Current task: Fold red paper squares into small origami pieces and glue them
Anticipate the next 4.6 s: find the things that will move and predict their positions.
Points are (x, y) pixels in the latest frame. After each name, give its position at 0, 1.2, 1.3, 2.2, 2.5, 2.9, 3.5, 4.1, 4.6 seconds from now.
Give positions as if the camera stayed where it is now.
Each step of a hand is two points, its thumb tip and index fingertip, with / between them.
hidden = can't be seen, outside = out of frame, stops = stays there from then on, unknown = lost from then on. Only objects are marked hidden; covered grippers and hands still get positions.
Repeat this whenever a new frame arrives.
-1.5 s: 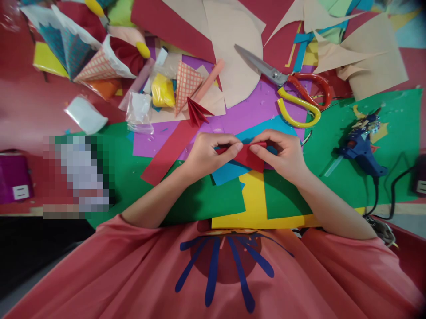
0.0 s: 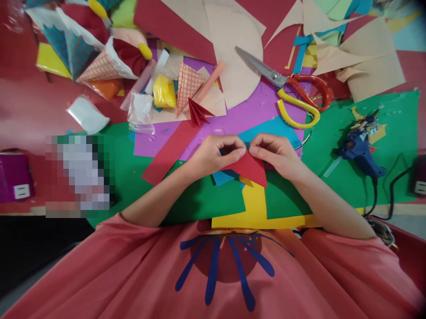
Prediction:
red paper square: (248, 167) (256, 153) (252, 157) (257, 158) (255, 155) (259, 150) (254, 154) (244, 140) (254, 141)
left hand: (245, 150)/(241, 157) (248, 135)/(233, 144) (249, 140)/(235, 148) (246, 143)/(238, 152) (239, 138)/(226, 147) (234, 135)/(225, 144) (230, 136)/(213, 140) (225, 126)/(217, 133) (245, 151)/(244, 126)
right hand: (248, 149)/(253, 154) (255, 141)/(257, 145) (249, 146)/(253, 150) (262, 139)/(264, 142) (265, 134)/(271, 139) (272, 127)/(273, 132) (270, 129)/(275, 138) (251, 140)/(250, 125) (262, 125)/(262, 125)

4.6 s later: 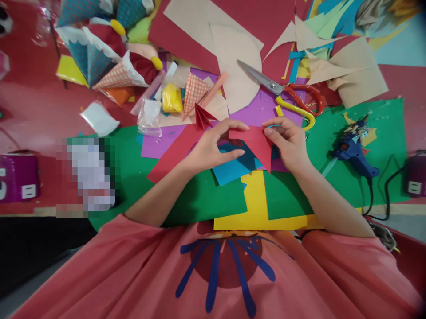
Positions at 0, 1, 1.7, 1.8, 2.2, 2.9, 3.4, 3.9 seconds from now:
red paper square: (255, 143) (248, 141) (251, 150) (249, 148) (250, 154) (240, 163) (237, 166) (234, 162)
left hand: (247, 151)/(246, 129) (244, 141)/(242, 123) (247, 139)/(241, 128) (245, 139)/(239, 128) (242, 143)/(237, 121) (229, 153)/(234, 140) (228, 154)/(234, 142) (223, 151)/(228, 138)
right hand: (263, 128)/(262, 128) (256, 139)/(257, 128) (258, 135)/(259, 138) (259, 133)/(261, 137) (265, 127)/(269, 140) (273, 121)/(270, 133) (290, 112)/(284, 80) unknown

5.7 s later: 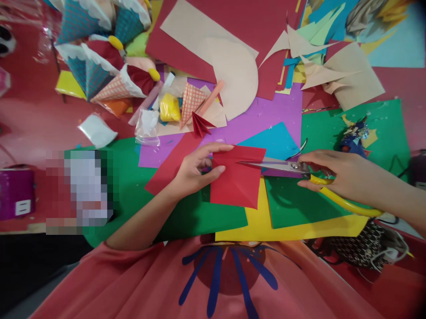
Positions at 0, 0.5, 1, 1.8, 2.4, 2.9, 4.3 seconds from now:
scissors with red and yellow handles: (305, 171) (304, 171) (305, 171) (308, 169) (303, 171) (304, 172) (295, 174)
left hand: (225, 167)/(230, 149) (224, 167)/(233, 150) (223, 168)/(235, 149) (226, 167)/(236, 150) (228, 169)/(239, 153) (229, 171)/(242, 154) (231, 173)/(243, 156)
right hand: (298, 181)/(291, 161) (297, 181)/(290, 161) (297, 181)/(290, 161) (301, 183)/(294, 162) (296, 187)/(288, 165) (297, 188)/(290, 168) (291, 192)/(283, 168)

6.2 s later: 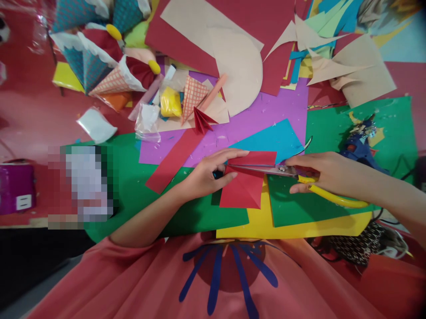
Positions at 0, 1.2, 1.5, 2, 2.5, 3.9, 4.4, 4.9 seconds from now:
red paper square: (242, 186) (233, 175) (238, 162) (238, 129) (255, 114) (234, 142) (235, 145) (235, 146)
scissors with red and yellow handles: (293, 173) (297, 106) stops
short red paper strip: (254, 159) (242, 124) stops
left hand: (234, 172)/(249, 155) (226, 156)/(235, 143) (227, 140)/(231, 123) (222, 136)/(225, 122) (219, 139)/(226, 124) (242, 151)/(234, 134) (243, 151)/(233, 132) (244, 153)/(230, 133)
right hand: (287, 190)/(283, 174) (294, 119)/(300, 93) (306, 119)/(304, 89) (268, 123)/(262, 122) (287, 118)/(283, 129) (278, 144)/(274, 152) (257, 148)/(255, 152) (255, 149)/(257, 154)

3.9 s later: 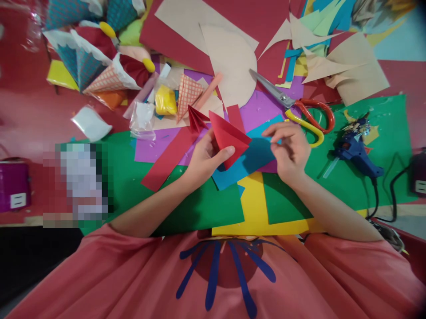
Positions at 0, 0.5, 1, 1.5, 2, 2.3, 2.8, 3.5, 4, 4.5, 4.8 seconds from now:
red paper square: (228, 140) (229, 143) (229, 144) (228, 145) (229, 145) (229, 146) (229, 145) (236, 142) stops
left hand: (235, 148)/(229, 132) (237, 149)/(227, 130) (237, 151)/(224, 131) (239, 152)/(224, 132) (241, 153)/(225, 133) (242, 153)/(225, 134) (241, 153)/(225, 135) (241, 149)/(232, 144) (238, 142)/(224, 148) (234, 140)/(224, 147) (234, 139)/(225, 146)
right hand: (271, 142)/(267, 150) (250, 146)/(249, 150) (248, 147)/(251, 152) (248, 147)/(250, 152) (248, 147)/(251, 152) (249, 146)/(250, 151) (248, 147)/(250, 152) (251, 143)/(255, 149) (252, 141)/(257, 148) stops

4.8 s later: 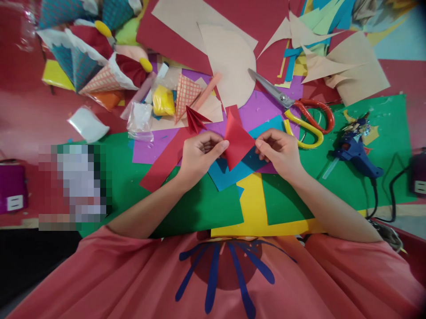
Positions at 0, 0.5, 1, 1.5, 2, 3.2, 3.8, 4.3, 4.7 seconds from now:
red paper square: (237, 142) (237, 142) (236, 144) (234, 146) (233, 147) (235, 155) (234, 158) (237, 161) (238, 161)
left hand: (233, 141)/(224, 147) (232, 139)/(223, 146) (232, 138)/(221, 148) (230, 135)/(220, 146) (229, 135)/(218, 147) (237, 148)/(225, 156) (233, 146)/(229, 137) (229, 144)/(226, 146) (229, 135)/(228, 139)
right hand: (251, 140)/(258, 146) (251, 141)/(257, 147) (250, 143)/(257, 149) (248, 146)/(254, 151) (247, 147)/(254, 153) (250, 147)/(252, 155) (244, 149)/(249, 157) stops

